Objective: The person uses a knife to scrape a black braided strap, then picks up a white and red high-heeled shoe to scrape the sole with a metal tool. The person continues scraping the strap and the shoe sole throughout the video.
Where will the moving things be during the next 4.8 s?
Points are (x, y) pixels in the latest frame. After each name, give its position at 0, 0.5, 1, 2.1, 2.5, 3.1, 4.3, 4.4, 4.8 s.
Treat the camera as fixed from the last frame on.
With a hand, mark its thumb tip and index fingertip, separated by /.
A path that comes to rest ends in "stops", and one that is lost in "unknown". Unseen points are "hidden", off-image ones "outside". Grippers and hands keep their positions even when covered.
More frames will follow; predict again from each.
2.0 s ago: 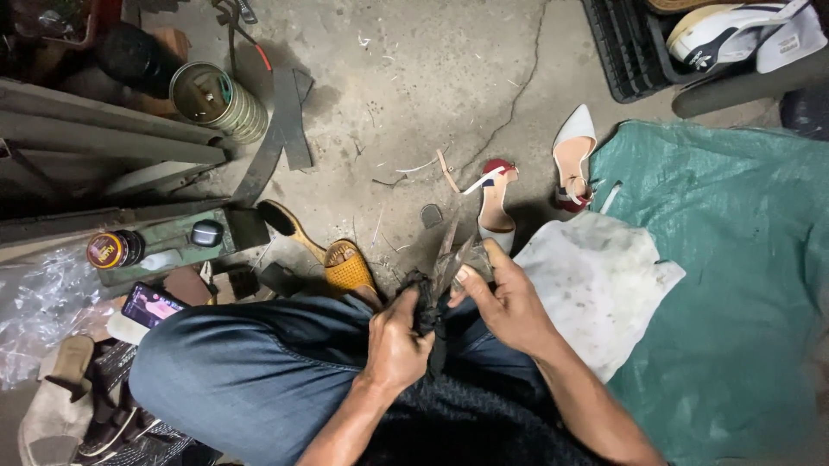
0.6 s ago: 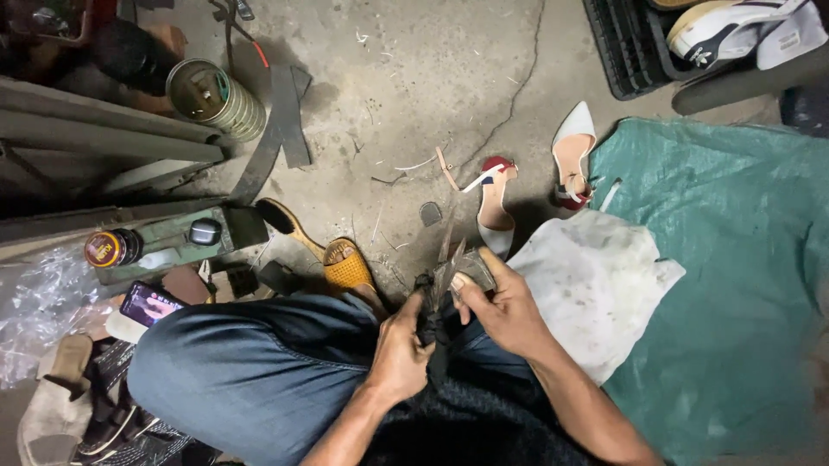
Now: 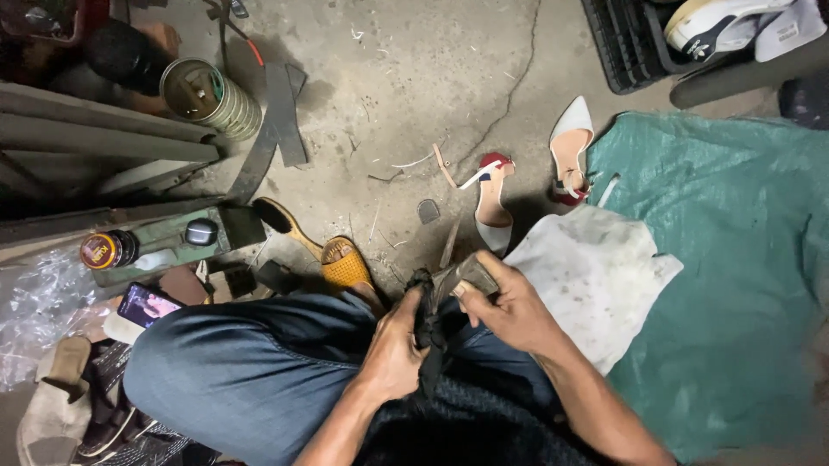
large scissors with black wrapped handles: (433, 298) (425, 302) (372, 294) (482, 275) (474, 272) (465, 265) (486, 292) stops
small gray rubber heel piece: (474, 276) (480, 267) (512, 240) (504, 254) (521, 258) (533, 236) (551, 271) stops
left hand: (433, 341)/(435, 297) (420, 338)/(425, 316) (389, 320)/(392, 307) (502, 308)/(480, 307) (483, 303)/(481, 293) (482, 304)/(492, 277) (469, 348)/(474, 279) stops
right hand: (461, 292)/(459, 287) (469, 284)/(464, 277) (500, 256)/(496, 248) (501, 269)/(488, 256) (511, 279)/(497, 254) (521, 255)/(513, 233) (535, 282)/(531, 280) stops

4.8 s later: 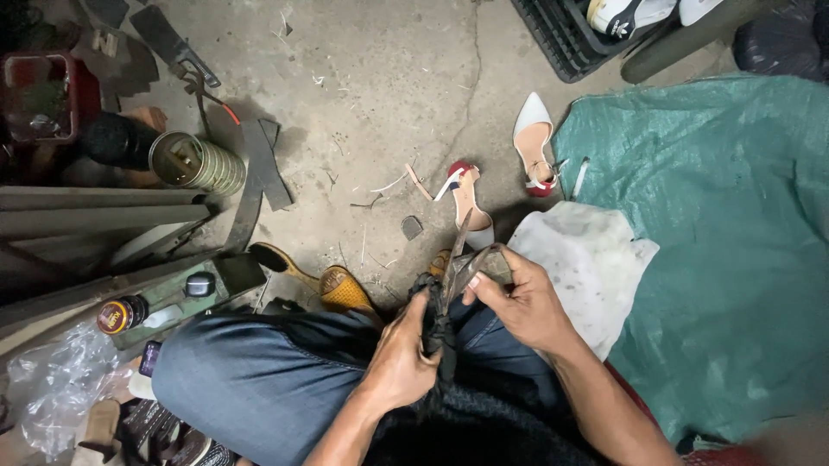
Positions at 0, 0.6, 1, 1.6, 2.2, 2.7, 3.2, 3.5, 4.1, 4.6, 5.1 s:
large scissors with black wrapped handles: (443, 298) (439, 303) (437, 304) (439, 304) (439, 306) (439, 310) (440, 312) (440, 317) (434, 308) (438, 314) (443, 306)
small gray rubber heel piece: (488, 267) (483, 276) (480, 275) (479, 280) (477, 287) (481, 279) (479, 291) (480, 288) (474, 288) (480, 285) (484, 278)
left hand: (432, 351)/(431, 290) (428, 352)/(432, 289) (422, 353)/(420, 309) (425, 351)/(421, 309) (424, 349)/(425, 303) (425, 352)/(424, 316) (424, 358)/(427, 314) (424, 358)/(424, 332) (435, 356)/(425, 303) (423, 352)/(422, 317) (432, 364)/(435, 303)
right hand: (474, 282)/(472, 282) (469, 293)/(465, 288) (466, 292)/(461, 285) (468, 302)/(461, 292) (467, 304)/(458, 294) (473, 300)/(466, 295) (468, 314)/(459, 301) (478, 309)/(468, 302) (470, 310)/(462, 267) (467, 302)/(463, 298) (470, 298)/(468, 294)

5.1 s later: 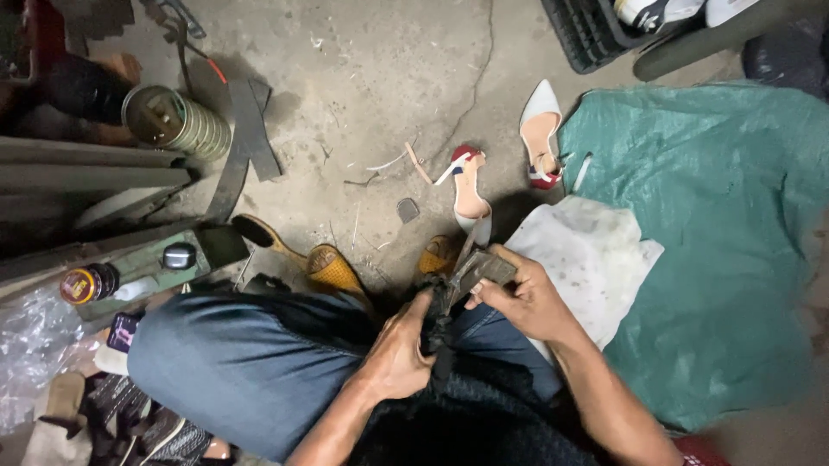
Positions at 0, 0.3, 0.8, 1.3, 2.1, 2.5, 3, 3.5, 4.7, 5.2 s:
large scissors with black wrapped handles: (446, 295) (444, 297) (441, 303) (444, 298) (447, 296) (448, 297) (449, 296) (450, 298) (443, 259) (441, 265)
small gray rubber heel piece: (492, 269) (490, 273) (483, 286) (488, 274) (491, 267) (492, 273) (492, 270) (488, 265) (497, 227) (492, 236)
left hand: (432, 354)/(438, 292) (425, 344)/(431, 302) (427, 346)/(434, 296) (427, 343)/(428, 312) (437, 348)/(438, 297) (427, 348)/(441, 304) (432, 342)/(440, 313) (451, 348)/(447, 317) (434, 313)/(436, 273) (431, 317)/(433, 273)
right hand: (477, 289)/(475, 285) (473, 291)/(470, 287) (472, 305)/(464, 296) (471, 292)/(467, 284) (476, 280)/(475, 282) (477, 287)/(476, 284) (476, 282)/(477, 280) (474, 278)/(473, 277) (489, 240)/(479, 229) (483, 248)/(479, 243)

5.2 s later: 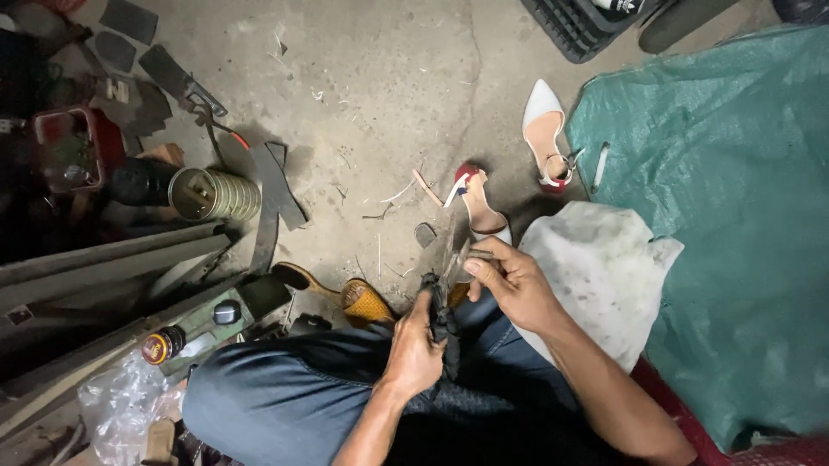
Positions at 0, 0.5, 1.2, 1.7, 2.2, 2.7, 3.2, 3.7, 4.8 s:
large scissors with black wrapped handles: (440, 287) (446, 292) (445, 293) (444, 295) (442, 293) (437, 302) stops
small gray rubber heel piece: (478, 255) (475, 255) (467, 262) (470, 256) (459, 266) (458, 277) (459, 270) (459, 272) (456, 276)
left hand: (437, 340)/(434, 296) (446, 337)/(444, 317) (445, 329)/(444, 312) (454, 343)/(449, 302) (441, 334)/(443, 314) (451, 337)/(441, 317) (458, 334)/(442, 324) (446, 343)/(438, 324) (439, 346)/(439, 332)
right hand: (470, 269)/(466, 264) (464, 270)/(461, 265) (458, 274)/(454, 268) (461, 269)/(456, 263) (449, 278)/(446, 274) (450, 286)/(451, 287) (450, 274)/(450, 279) (452, 279)/(451, 281) (449, 287)/(449, 287)

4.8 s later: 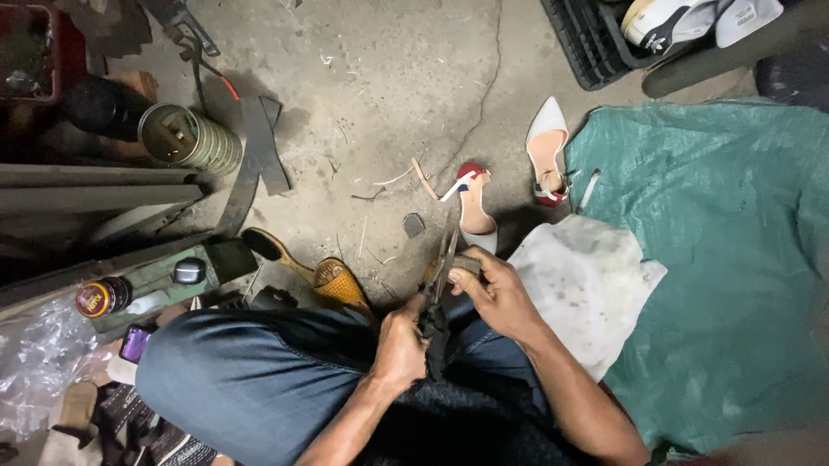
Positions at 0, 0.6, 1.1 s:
right hand: (455, 277)/(455, 276) (453, 282)/(453, 280) (446, 293)/(445, 287)

